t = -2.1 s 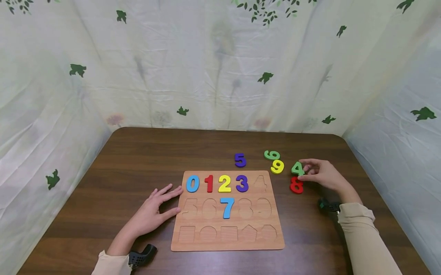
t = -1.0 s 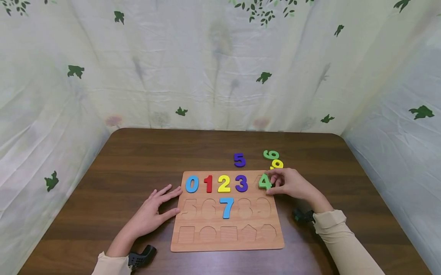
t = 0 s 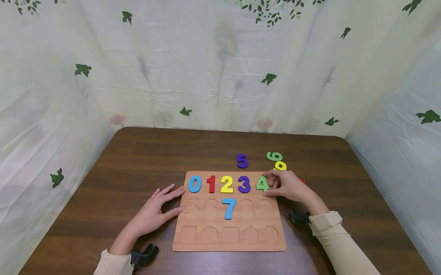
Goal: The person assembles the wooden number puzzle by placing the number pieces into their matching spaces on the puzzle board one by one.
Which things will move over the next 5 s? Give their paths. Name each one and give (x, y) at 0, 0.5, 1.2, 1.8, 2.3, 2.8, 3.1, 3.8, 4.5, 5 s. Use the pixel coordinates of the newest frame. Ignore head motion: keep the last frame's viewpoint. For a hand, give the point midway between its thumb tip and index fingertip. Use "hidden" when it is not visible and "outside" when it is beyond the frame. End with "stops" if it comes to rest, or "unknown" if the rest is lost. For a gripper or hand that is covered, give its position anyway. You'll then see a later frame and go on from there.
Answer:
purple wooden number 5: (242, 160) (242, 160) (242, 160) (242, 160) (242, 161) (243, 160) (242, 161) (235, 164) (215, 182) (203, 200)
right hand: (256, 185) (257, 183) (247, 166) (238, 162) (235, 161) (235, 160) (235, 162) (227, 166) (209, 184) (196, 202)

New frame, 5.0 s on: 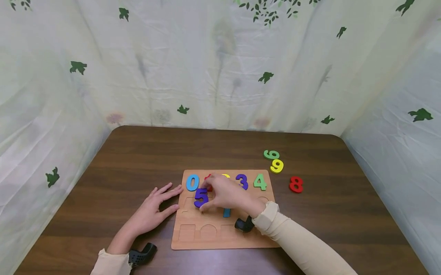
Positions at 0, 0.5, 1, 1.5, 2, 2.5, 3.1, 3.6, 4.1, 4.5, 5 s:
purple wooden number 5: (201, 198) (191, 206) stops
right hand: (194, 200) (184, 208) (184, 208) (186, 207) (196, 192) (217, 170) (244, 152) (258, 148) (262, 151) (265, 151) (269, 151)

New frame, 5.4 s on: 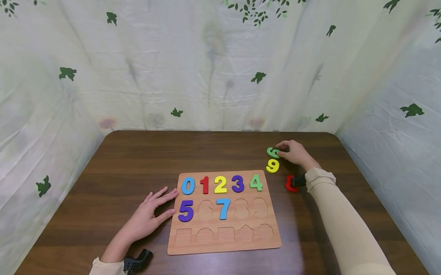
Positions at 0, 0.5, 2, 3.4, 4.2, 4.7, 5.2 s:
green wooden number 6: (274, 153) (274, 153) (275, 153) (276, 152) (256, 161) (241, 174) (225, 188)
right hand: (269, 151) (268, 151) (269, 152) (269, 153) (249, 163) (234, 176) (219, 191)

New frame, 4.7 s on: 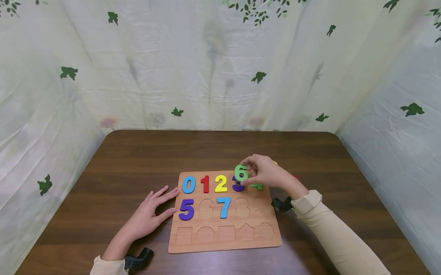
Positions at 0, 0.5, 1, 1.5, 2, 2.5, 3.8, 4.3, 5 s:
green wooden number 6: (241, 173) (225, 187) (214, 199) (209, 206) (207, 208) stops
right hand: (235, 175) (219, 190) (207, 203) (202, 208) (200, 210) (199, 210) (239, 179) (272, 171) (287, 178)

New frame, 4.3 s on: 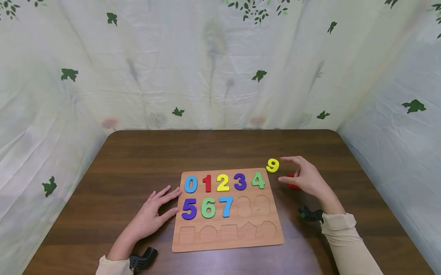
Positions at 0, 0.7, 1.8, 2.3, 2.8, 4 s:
red wooden number 8: (293, 181) (293, 181) (294, 179) (292, 180) (281, 182) (251, 198)
right hand: (273, 170) (289, 176) (287, 179) (284, 180) (274, 183) (245, 200)

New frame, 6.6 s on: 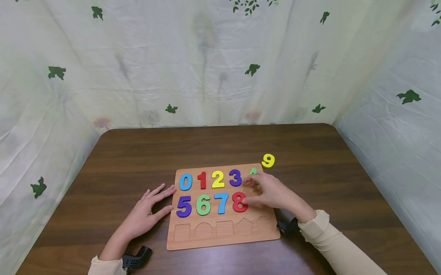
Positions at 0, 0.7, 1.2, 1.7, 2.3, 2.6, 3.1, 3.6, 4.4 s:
yellow wooden number 9: (268, 160) (268, 160) (268, 160) (268, 160) (268, 160) (268, 160) (269, 160) (271, 160) (269, 170)
right hand: (237, 193) (261, 160) (265, 158) (264, 159) (263, 160) (262, 160) (262, 161) (264, 161) (262, 171)

